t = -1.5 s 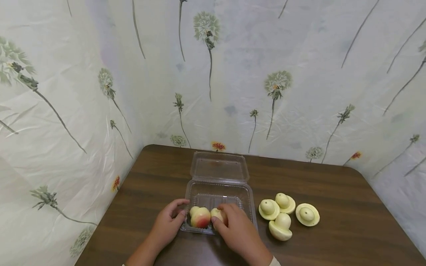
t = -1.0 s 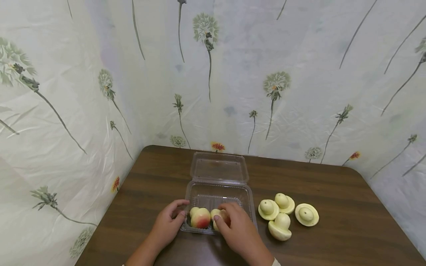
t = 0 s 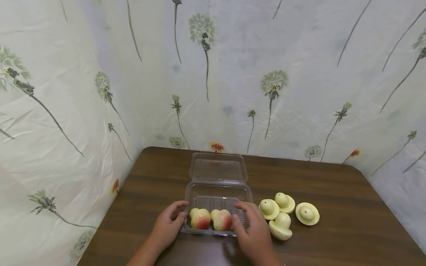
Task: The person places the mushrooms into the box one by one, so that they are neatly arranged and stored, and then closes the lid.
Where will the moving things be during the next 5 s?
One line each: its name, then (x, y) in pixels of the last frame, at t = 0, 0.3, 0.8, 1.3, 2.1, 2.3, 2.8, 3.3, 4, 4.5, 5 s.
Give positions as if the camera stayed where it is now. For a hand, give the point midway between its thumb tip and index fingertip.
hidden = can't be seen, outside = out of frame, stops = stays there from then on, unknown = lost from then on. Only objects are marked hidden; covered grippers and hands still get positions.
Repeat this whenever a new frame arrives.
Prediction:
right hand: (242, 207) (249, 209) (257, 210) (265, 212) (271, 211) (272, 211) (275, 212) stops

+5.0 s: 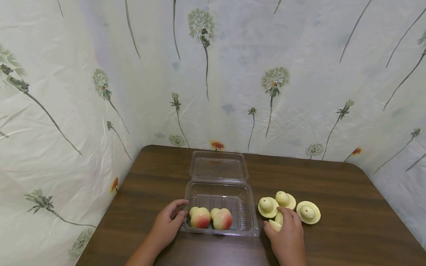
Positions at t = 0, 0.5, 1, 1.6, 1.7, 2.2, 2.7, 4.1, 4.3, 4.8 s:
cream mushroom with red-tinted cap: (280, 225) (279, 223) (278, 221) (270, 221) (269, 221) (266, 221) (262, 219) (246, 217) (245, 217) (242, 217)
right hand: (278, 213) (279, 211) (278, 209) (271, 211) (271, 211) (268, 210) (262, 210) (245, 212) stops

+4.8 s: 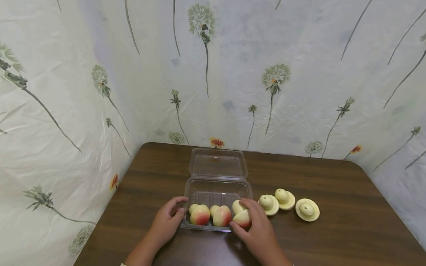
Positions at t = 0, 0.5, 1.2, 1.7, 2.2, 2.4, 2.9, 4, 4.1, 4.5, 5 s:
right hand: (243, 210) (240, 209) (239, 211) (238, 209) (238, 212) (238, 212) (242, 205) (264, 200) (265, 199) (271, 197) (272, 195)

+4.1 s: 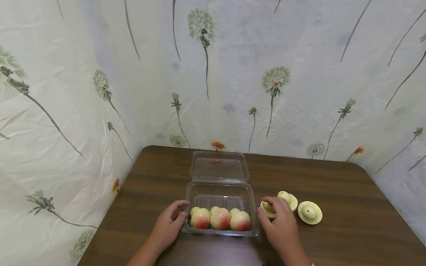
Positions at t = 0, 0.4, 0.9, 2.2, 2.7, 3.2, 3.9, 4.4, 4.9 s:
cream mushroom with red-tinted cap: (270, 208) (270, 208) (270, 207) (268, 206) (267, 205) (267, 203) (266, 200) stops
right hand: (267, 202) (273, 200) (274, 198) (273, 201) (274, 200) stops

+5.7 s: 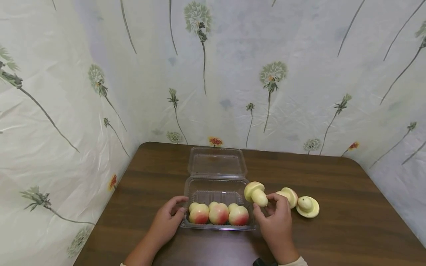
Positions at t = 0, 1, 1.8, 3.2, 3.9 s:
cream mushroom with red-tinted cap: (256, 194) (241, 195) (229, 194) (207, 189) (201, 187)
right hand: (268, 199) (254, 200) (242, 199) (220, 192) (213, 191)

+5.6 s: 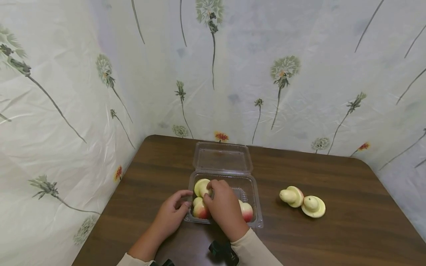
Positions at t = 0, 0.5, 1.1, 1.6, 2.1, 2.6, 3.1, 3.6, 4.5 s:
right hand: (215, 191) (214, 192) (214, 191) (219, 188) (227, 189) (242, 192) (263, 191) (276, 190) (285, 192)

